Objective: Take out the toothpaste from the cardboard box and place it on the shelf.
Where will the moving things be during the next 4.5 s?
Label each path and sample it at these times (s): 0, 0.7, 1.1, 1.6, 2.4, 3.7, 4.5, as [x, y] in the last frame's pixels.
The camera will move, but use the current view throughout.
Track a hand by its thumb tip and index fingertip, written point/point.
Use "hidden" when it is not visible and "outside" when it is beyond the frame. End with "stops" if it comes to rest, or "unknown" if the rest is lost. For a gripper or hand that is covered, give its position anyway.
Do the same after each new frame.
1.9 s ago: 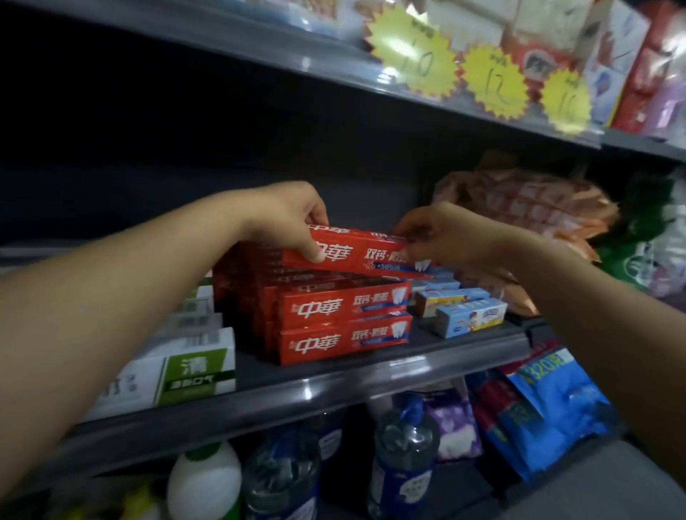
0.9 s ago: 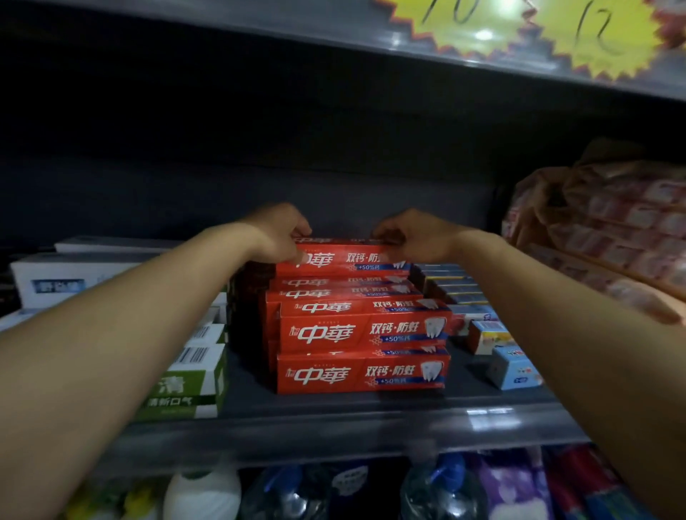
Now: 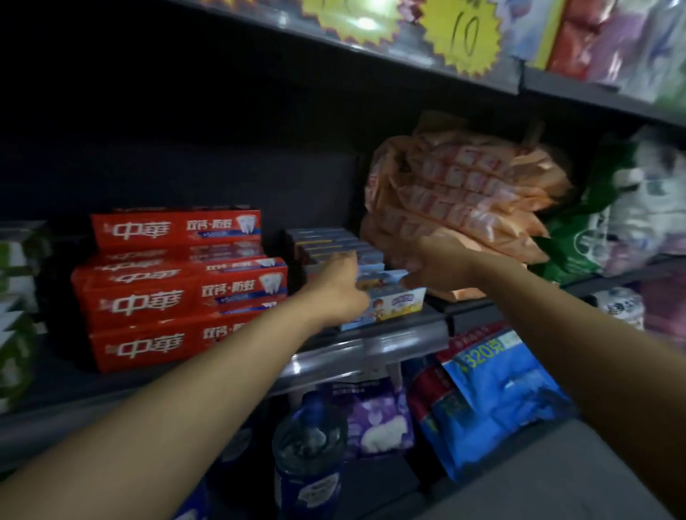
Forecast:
small light blue toothpaste box: [386, 307] [376, 302] [376, 297] [374, 294] [365, 295] [358, 286] [350, 286]
small light blue toothpaste box: [379, 280] [368, 278] [361, 276] [359, 274] [354, 270] stops
left hand: [365, 295]/[355, 261] [355, 292]/[319, 266] [339, 249]/[353, 264] [329, 248]/[344, 262] [328, 258]/[328, 262] [323, 245]/[334, 250] [177, 167]/[169, 155]
right hand: [401, 283]/[386, 252] [390, 302]/[385, 264] [389, 299]/[380, 265] [395, 291]/[380, 270] [393, 301]/[377, 269] [378, 294]/[370, 262] [310, 263]/[282, 221]

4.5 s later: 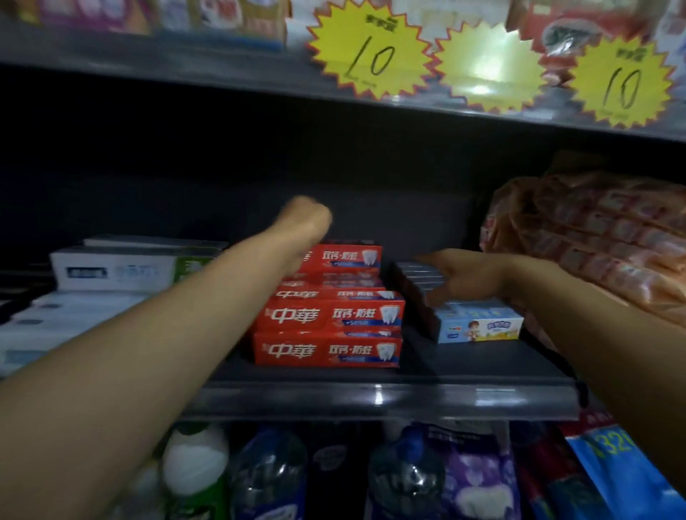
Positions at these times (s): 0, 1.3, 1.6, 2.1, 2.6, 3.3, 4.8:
red toothpaste box: [338, 257] [338, 257] [338, 257] [313, 252] [308, 229] [303, 231] [298, 235]
left hand: [325, 211]/[319, 201] [243, 245]/[262, 264] [269, 252]/[278, 266] [239, 239]/[256, 251] [254, 241]/[270, 253] [251, 237]/[268, 245] [257, 217]/[267, 225]
right hand: [422, 300]/[399, 258] [385, 287]/[373, 275] [372, 289]/[363, 283] [343, 259]/[336, 250] [335, 231]/[332, 223] [325, 231]/[321, 221] [336, 248]/[334, 246]

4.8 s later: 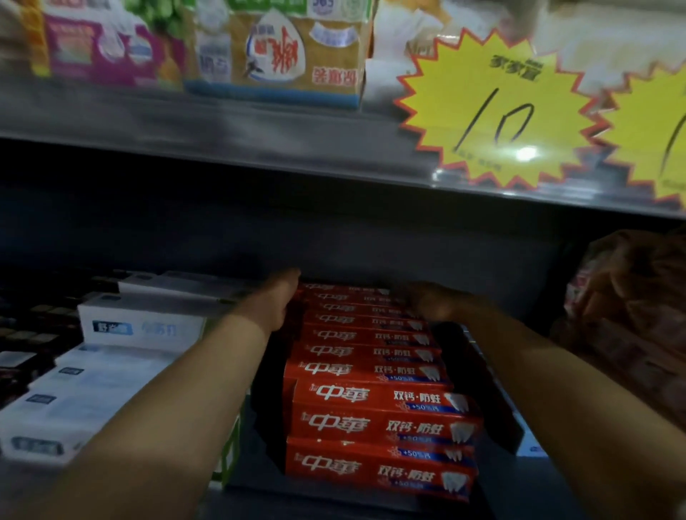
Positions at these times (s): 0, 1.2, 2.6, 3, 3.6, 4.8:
left hand: [302, 267]/[313, 278] [308, 291]/[318, 301] [302, 302]/[316, 316] [306, 300]/[320, 314] [308, 287]/[317, 301] [249, 268]/[242, 276]
right hand: [390, 305]/[386, 297] [419, 311]/[414, 303] [422, 324]/[416, 322] [416, 323]/[412, 321] [418, 319]/[418, 321] [282, 312]/[277, 304]

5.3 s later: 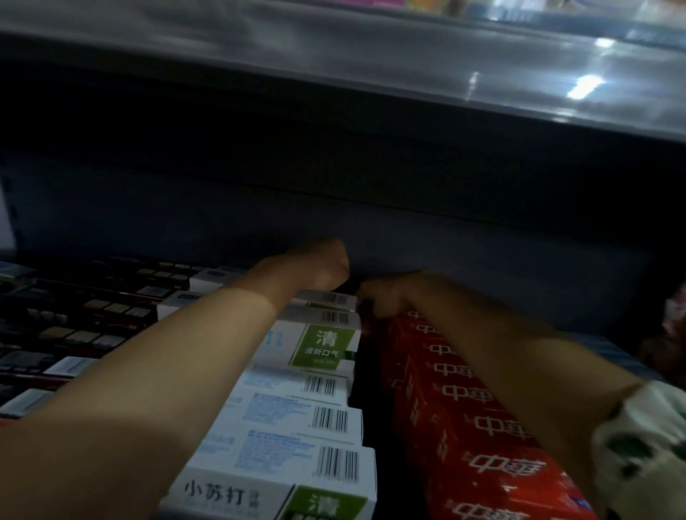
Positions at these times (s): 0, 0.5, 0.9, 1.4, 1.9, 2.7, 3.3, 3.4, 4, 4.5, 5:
left hand: [340, 271]/[338, 287] [338, 267]/[335, 281] [337, 266]/[337, 282] [352, 267]/[352, 281] [372, 263]/[370, 274] [384, 283]/[389, 293] [387, 278]/[394, 288] [387, 280]/[393, 291] [388, 298]/[384, 297] [408, 321]/[397, 317] [408, 325]/[401, 323]
right hand: [363, 323]/[352, 311] [374, 289]/[357, 285] [357, 305]/[338, 294] [372, 302]/[374, 291] [425, 274]/[414, 268] [505, 313]/[509, 303] [485, 321]/[480, 313] [487, 320]/[482, 319] [518, 329]/[530, 333] [509, 342]/[501, 334] [523, 343]/[518, 338]

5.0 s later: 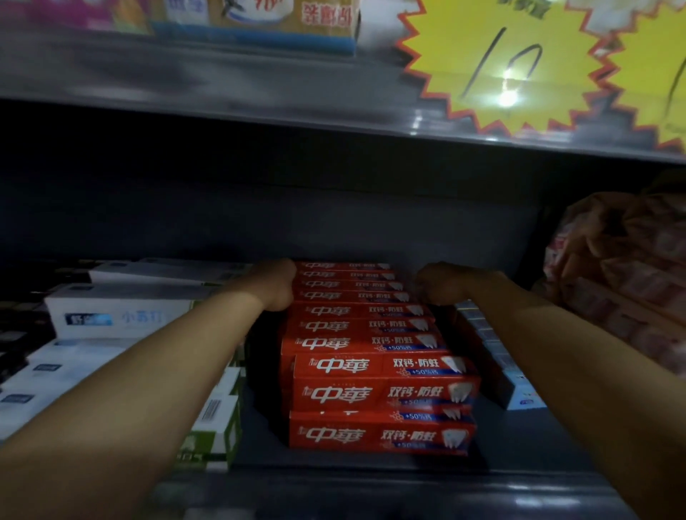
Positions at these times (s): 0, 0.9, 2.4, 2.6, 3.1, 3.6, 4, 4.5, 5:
left hand: [299, 294]/[296, 292] [288, 355]/[296, 351] [264, 402]/[288, 388] [268, 397]/[295, 377] [267, 400]/[297, 378] [255, 387]/[286, 365] [292, 349]/[296, 345] [288, 342]/[293, 338] [300, 339]/[302, 332]
right hand: [411, 299]/[411, 295] [427, 346]/[408, 330] [453, 437]/[419, 399] [457, 436]/[423, 404] [458, 435]/[424, 397] [453, 385]/[429, 362] [427, 368]/[420, 346] [418, 349]/[415, 345] [404, 345]/[400, 336]

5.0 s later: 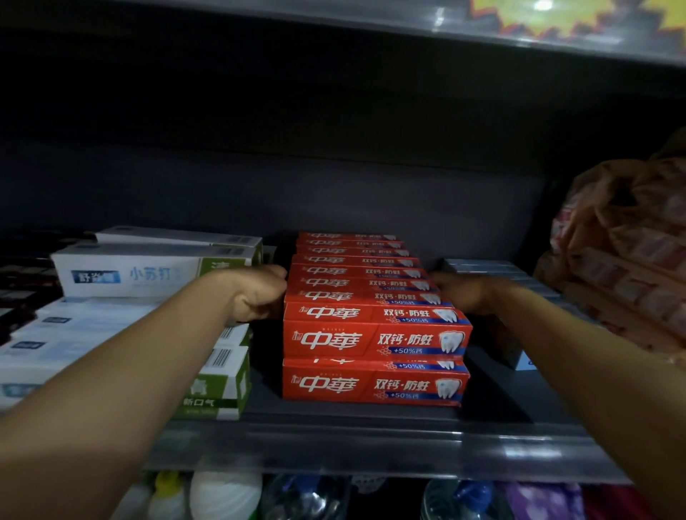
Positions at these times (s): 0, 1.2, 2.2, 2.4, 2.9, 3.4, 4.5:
white and green toothpaste box: [177, 238] [177, 238] [47, 214] [73, 217] [100, 221] [123, 212] [98, 204]
left hand: [308, 300]/[310, 294] [177, 272]/[212, 259] [44, 231]/[72, 230] [65, 236]/[85, 233] [103, 243]/[98, 248] [112, 213]/[112, 214] [96, 232]/[107, 230]
right hand: [412, 306]/[407, 299] [373, 235]/[355, 238] [231, 239]/[228, 229] [236, 238]/[242, 229] [243, 242]/[253, 232] [232, 215]/[245, 208] [230, 235]/[241, 241]

